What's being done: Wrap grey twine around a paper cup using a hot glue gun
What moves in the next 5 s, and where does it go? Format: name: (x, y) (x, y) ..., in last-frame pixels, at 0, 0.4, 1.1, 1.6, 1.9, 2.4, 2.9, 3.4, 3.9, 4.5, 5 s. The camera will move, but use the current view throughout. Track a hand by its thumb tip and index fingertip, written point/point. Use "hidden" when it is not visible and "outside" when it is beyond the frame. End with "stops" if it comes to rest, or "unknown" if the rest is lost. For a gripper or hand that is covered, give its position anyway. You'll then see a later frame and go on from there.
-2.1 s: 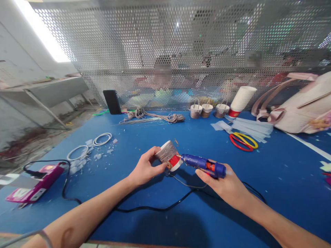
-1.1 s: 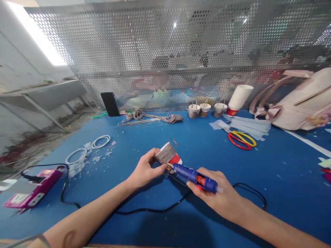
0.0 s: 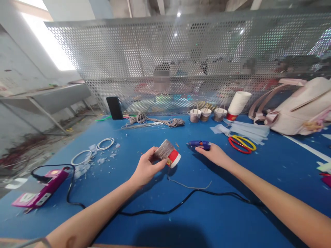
twine-wrapped red and white paper cup: (168, 154) (167, 151) (165, 154) (170, 162) (170, 163) (170, 163) (171, 163) (171, 162) (171, 162) (171, 163) (170, 159)
grey twine strand: (189, 187) (190, 186) (189, 181) stops
left hand: (168, 161)/(164, 158) (167, 160)/(162, 161) (166, 161)/(162, 163) (169, 163)/(168, 166) (172, 165)/(166, 168) (172, 166)/(166, 168) (171, 166)/(166, 169) (170, 168)/(164, 168) (168, 168)/(164, 168) (161, 163)/(160, 167) (159, 159)/(161, 164)
right hand: (195, 148)/(198, 150) (200, 157)/(201, 151) (177, 163)/(177, 164) (177, 161)/(177, 166) (178, 163)/(179, 167) (177, 164)/(179, 168) (178, 163)/(181, 168) (178, 163)/(182, 168) (180, 162)/(183, 166) (180, 159)/(182, 164) (180, 156)/(179, 159)

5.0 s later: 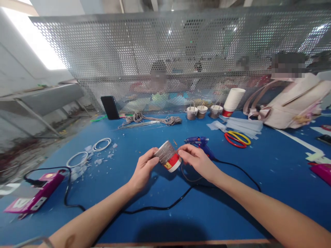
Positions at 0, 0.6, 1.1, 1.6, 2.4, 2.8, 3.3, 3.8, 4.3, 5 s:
twine-wrapped red and white paper cup: (169, 156) (173, 152) (176, 149) (176, 150) (174, 153) (176, 151) (172, 153) (166, 160) stops
left hand: (158, 157)/(160, 162) (151, 146)/(157, 143) (141, 137)/(143, 138) (174, 162)/(177, 158) (156, 162)/(158, 165) (115, 155)/(115, 162) unknown
right hand: (178, 153)/(177, 156) (174, 165)/(177, 149) (176, 158)/(180, 146) (175, 161)/(179, 147) (174, 164)/(177, 149) (178, 159)/(178, 148) (171, 164)/(175, 151) (166, 176)/(169, 155) (168, 173)/(166, 151) (210, 187)/(216, 202)

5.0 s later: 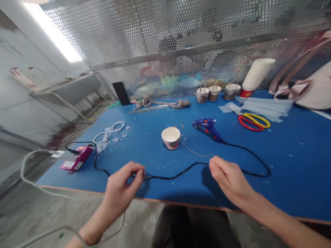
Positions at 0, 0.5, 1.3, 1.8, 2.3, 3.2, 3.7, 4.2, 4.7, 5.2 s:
left hand: (144, 169)/(146, 171) (169, 184)/(174, 187) (144, 194)/(145, 192) (126, 180)/(129, 186) (129, 179)/(127, 190) (112, 152)/(106, 163) unknown
right hand: (209, 163)/(213, 176) (185, 187)/(187, 196) (140, 193)/(143, 194) (127, 191)/(129, 193) (124, 190)/(128, 198) (110, 163)/(125, 171) (72, 152)/(83, 150) (80, 120)/(74, 130) (165, 115)/(162, 116) (192, 133)/(189, 134)

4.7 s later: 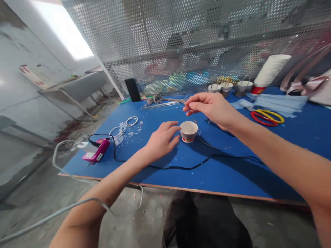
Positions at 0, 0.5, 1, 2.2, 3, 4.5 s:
twine-wrapped red and white paper cup: (189, 132) (190, 127) (200, 127) (196, 125) stops
blue hot glue gun: (210, 121) (210, 121) (210, 121) (210, 121) (210, 121) (229, 114)
grey twine strand: (211, 145) (211, 145) hidden (197, 149) (208, 154) (205, 156)
left hand: (178, 136)/(182, 130) (187, 134)/(191, 134) (196, 131)/(196, 130) (193, 132)/(190, 133) (197, 136)/(194, 135) (195, 133)/(191, 132)
right hand: (188, 106)/(186, 107) (209, 126)/(206, 126) (210, 133)/(204, 127) (209, 159)/(204, 163) (209, 133)/(206, 137) (222, 123)/(219, 125)

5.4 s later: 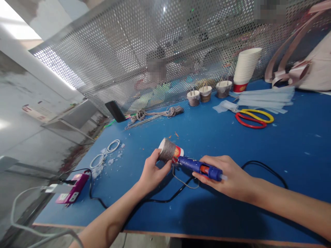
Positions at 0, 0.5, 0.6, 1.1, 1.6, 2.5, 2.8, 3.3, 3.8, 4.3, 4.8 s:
blue hot glue gun: (201, 168) (199, 171) (201, 168) (202, 167) (204, 163) (207, 163) (207, 163) (208, 157) (204, 169) (208, 155) (206, 129)
left hand: (169, 160)/(169, 156) (170, 161)/(169, 157) (170, 161)/(169, 157) (170, 162)/(169, 158) (168, 164)/(168, 158) (166, 166)/(168, 161) (166, 165)/(168, 162) (165, 166)/(168, 162) (167, 164)/(168, 161) (166, 157)/(164, 156) (164, 157)/(163, 154)
right hand: (195, 174)/(203, 175) (196, 176)/(203, 176) (196, 174)/(205, 174) (197, 173)/(206, 174) (198, 171)/(208, 173) (199, 170)/(210, 172) (198, 170)/(210, 174) (200, 165)/(212, 172) (196, 176)/(211, 181) (200, 165)/(206, 170) (203, 134)/(206, 134)

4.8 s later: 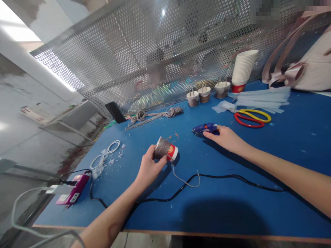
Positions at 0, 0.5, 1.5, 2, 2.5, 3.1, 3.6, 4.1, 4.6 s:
twine-wrapped red and white paper cup: (166, 149) (166, 151) (172, 160) stops
left hand: (165, 157)/(164, 154) (165, 161)/(163, 157) (172, 166)/(174, 157) (173, 166)/(172, 163) (171, 168)/(171, 164) (172, 167)/(168, 167) (168, 168)/(166, 167) (165, 168)/(164, 167) (166, 169)/(164, 168)
right hand: (203, 133)/(205, 134) (180, 165)/(182, 150) (179, 161)/(179, 164) (180, 162)/(181, 167) (180, 162)/(182, 166) (181, 161)/(182, 165) stops

